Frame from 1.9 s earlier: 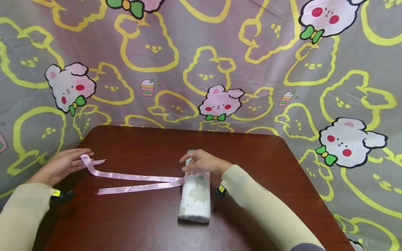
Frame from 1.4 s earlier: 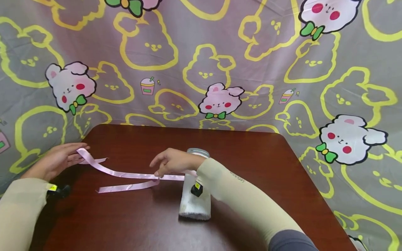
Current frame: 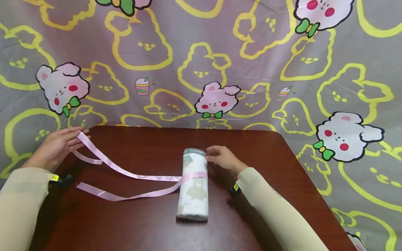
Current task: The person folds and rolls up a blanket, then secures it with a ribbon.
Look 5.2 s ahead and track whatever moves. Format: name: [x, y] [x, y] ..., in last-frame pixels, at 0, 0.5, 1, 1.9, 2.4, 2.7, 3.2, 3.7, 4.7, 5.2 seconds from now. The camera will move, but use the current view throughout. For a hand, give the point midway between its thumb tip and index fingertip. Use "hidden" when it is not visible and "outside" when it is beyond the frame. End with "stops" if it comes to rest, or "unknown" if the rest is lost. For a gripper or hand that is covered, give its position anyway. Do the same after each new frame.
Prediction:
left hand: [81, 131] [92, 111] [137, 94] [216, 140] [227, 164] [206, 158] [194, 153] [193, 155] [189, 156] [185, 154]
right hand: [205, 155] [205, 161] [205, 162] [207, 163] [217, 167] [220, 167] [226, 176] [256, 195] [263, 191] [278, 196]

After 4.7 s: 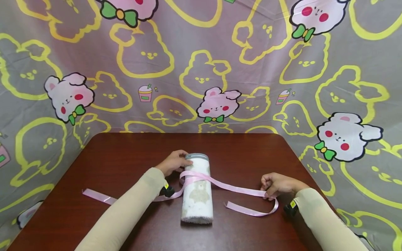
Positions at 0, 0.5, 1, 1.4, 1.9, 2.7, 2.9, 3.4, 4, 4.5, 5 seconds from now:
pink satin ribbon: [197, 176] [196, 173] [196, 173] [198, 174] [197, 176] [197, 175] [197, 171] [196, 167] stops
rolled white bear-print blanket: [197, 188] [197, 184] [198, 184] [198, 184] [198, 184] [198, 183] [197, 178] [197, 174] stops
left hand: [192, 160] [188, 157] [183, 169] [187, 176] [185, 176] [190, 179] [189, 175] [187, 167] [188, 162] [187, 169] [192, 170]
right hand: [266, 193] [281, 196] [249, 178] [213, 175] [207, 181] [205, 180] [204, 176] [207, 170] [206, 175] [204, 173] [202, 173]

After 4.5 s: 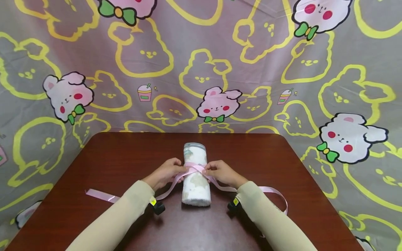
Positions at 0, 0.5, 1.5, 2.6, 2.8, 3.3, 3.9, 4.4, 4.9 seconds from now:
right hand: [203, 174] [201, 173] [202, 178] [203, 172] [204, 166] [202, 166] [199, 163] stops

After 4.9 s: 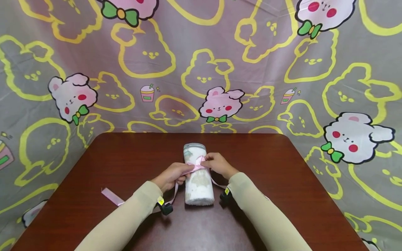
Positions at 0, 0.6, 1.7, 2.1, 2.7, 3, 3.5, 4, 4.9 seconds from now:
left hand: [193, 171] [190, 172] [190, 172] [190, 172] [190, 172] [190, 173] [189, 173] [188, 171] [181, 169]
right hand: [202, 163] [206, 156] [211, 151] [227, 138] [225, 136] [235, 132] [247, 123] [258, 128] [219, 163]

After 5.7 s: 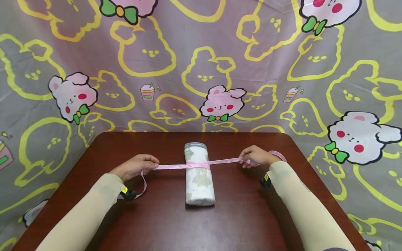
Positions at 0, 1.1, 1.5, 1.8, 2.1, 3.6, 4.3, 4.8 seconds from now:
left hand: [158, 164] [186, 168] [185, 166] [184, 167] [182, 168] [170, 176] [172, 169] [174, 167]
right hand: [241, 160] [209, 161] [212, 156] [214, 154] [214, 150] [228, 165] [224, 161] [227, 160]

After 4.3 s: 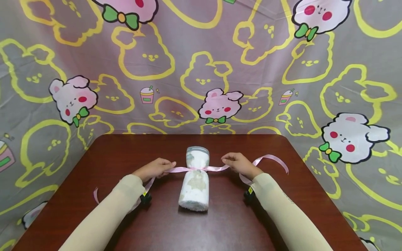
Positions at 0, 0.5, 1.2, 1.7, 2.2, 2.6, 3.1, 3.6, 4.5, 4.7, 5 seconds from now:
left hand: [172, 170] [173, 168] [181, 158] [190, 158] [193, 158] [194, 161] [193, 164] stops
right hand: [223, 162] [225, 160] [224, 156] [224, 156] [223, 156] [223, 157] [224, 156] [219, 164] [235, 159] [241, 154] [247, 143]

